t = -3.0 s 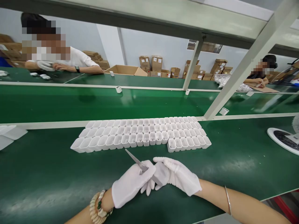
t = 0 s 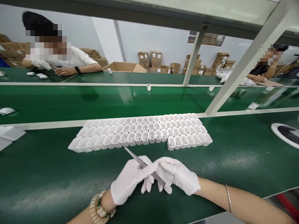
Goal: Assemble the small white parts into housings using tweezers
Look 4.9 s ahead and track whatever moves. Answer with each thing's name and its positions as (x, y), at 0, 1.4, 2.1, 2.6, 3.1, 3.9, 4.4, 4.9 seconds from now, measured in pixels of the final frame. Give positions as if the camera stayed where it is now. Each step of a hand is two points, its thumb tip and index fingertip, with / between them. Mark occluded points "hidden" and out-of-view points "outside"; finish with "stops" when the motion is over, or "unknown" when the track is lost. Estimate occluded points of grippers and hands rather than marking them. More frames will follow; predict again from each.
metal tweezers: (144, 166) (137, 162) (137, 157) (142, 162) (143, 160) (140, 161) (137, 157) (143, 163)
left hand: (157, 160)/(149, 173) (157, 164)/(152, 171) (153, 154)/(148, 165) (153, 156)/(148, 169) (155, 157)/(148, 169) (156, 160)/(148, 173) (153, 155)/(146, 166) (157, 162)/(149, 170)
right hand: (161, 161)/(153, 168) (161, 157)/(154, 164) (162, 160)/(153, 165) (163, 160)/(153, 165) (162, 160)/(154, 168) (162, 159)/(155, 172) (162, 161)/(151, 158) (161, 162)/(151, 161)

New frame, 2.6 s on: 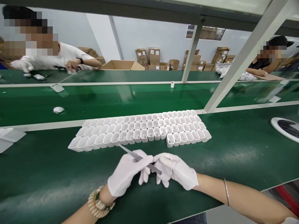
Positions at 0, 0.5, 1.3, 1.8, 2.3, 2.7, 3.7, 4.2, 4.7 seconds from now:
metal tweezers: (141, 159) (141, 158) (138, 159) (135, 155) (141, 161) (128, 171) (130, 185) (132, 185) (128, 183)
left hand: (151, 153)/(146, 166) (153, 154)/(147, 166) (154, 157)/(147, 170) (151, 152)/(145, 163) (156, 159)/(148, 167) (147, 162)/(149, 159) (142, 177)/(152, 176) (141, 180)/(152, 179) (140, 178)/(147, 179)
right hand: (161, 157)/(152, 162) (160, 157)/(153, 165) (160, 156)/(153, 168) (160, 158)/(150, 155) (159, 158)/(150, 158) (154, 178)/(153, 151) (158, 180)/(152, 156) (160, 178)/(152, 157) (161, 167)/(154, 155)

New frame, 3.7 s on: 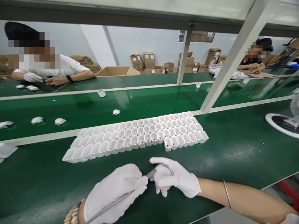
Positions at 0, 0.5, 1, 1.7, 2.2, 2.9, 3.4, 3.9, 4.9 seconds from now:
metal tweezers: (122, 197) (124, 197) (120, 195) (112, 189) (107, 197) (121, 188) stops
white plastic housing: hidden hidden hidden hidden hidden hidden (143, 143) (138, 148) (140, 157)
small white insert: (116, 112) (116, 112) (116, 112) (116, 112) (116, 112) (116, 112) (165, 94) (160, 109) (147, 150)
left hand: (139, 185)/(150, 183) (138, 188)/(149, 186) (137, 187)/(144, 187) (140, 180)/(127, 191) (116, 192)/(131, 183) (172, 154)/(171, 150) (146, 147)/(145, 153) (130, 151)/(131, 135) (126, 154)/(135, 142)
right hand: (156, 186)/(150, 162) (158, 184)/(149, 163) (158, 173)/(151, 161) (156, 203)/(150, 172) (159, 193)/(145, 172) unknown

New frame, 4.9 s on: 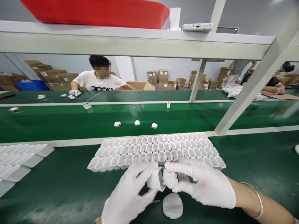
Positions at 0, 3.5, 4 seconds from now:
white plastic housing: (156, 179) (218, 124) (218, 124)
right hand: (174, 186)/(165, 190) (160, 125)/(159, 121) unknown

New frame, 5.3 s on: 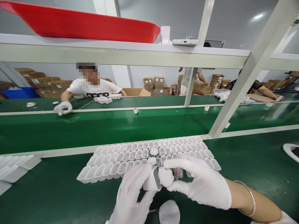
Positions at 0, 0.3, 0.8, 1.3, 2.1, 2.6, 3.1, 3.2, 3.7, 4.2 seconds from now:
white plastic housing: (152, 179) (153, 181) (158, 185) (170, 192) (194, 131) (191, 131) stops
white plastic housing: hidden hidden hidden hidden (192, 171) (178, 184) (155, 178) (155, 177) (156, 178) (157, 181)
small white insert: (154, 152) (154, 152) (154, 152) (154, 152) (154, 152) (154, 152) (166, 150) (171, 161) (170, 174) (169, 178)
small white insert: (166, 177) (165, 179) (160, 183) (158, 189) hidden hidden hidden hidden hidden hidden
left hand: (150, 181)/(149, 168) (152, 187)/(149, 170) (154, 186)/(152, 170) (159, 191)/(156, 175) (194, 186)/(193, 173) (178, 190)/(177, 192) (152, 182)/(156, 168) (150, 183)/(156, 171) (151, 183)/(155, 169) (153, 186)/(156, 172)
right hand: (169, 184)/(161, 168) (169, 184)/(160, 175) (162, 186)/(153, 156) (162, 199)/(152, 166) (174, 130)/(176, 129) unknown

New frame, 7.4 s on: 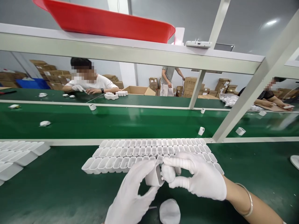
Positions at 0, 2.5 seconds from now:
white plastic housing: (154, 175) (190, 134)
right hand: (171, 183)/(161, 158) outside/(163, 199)

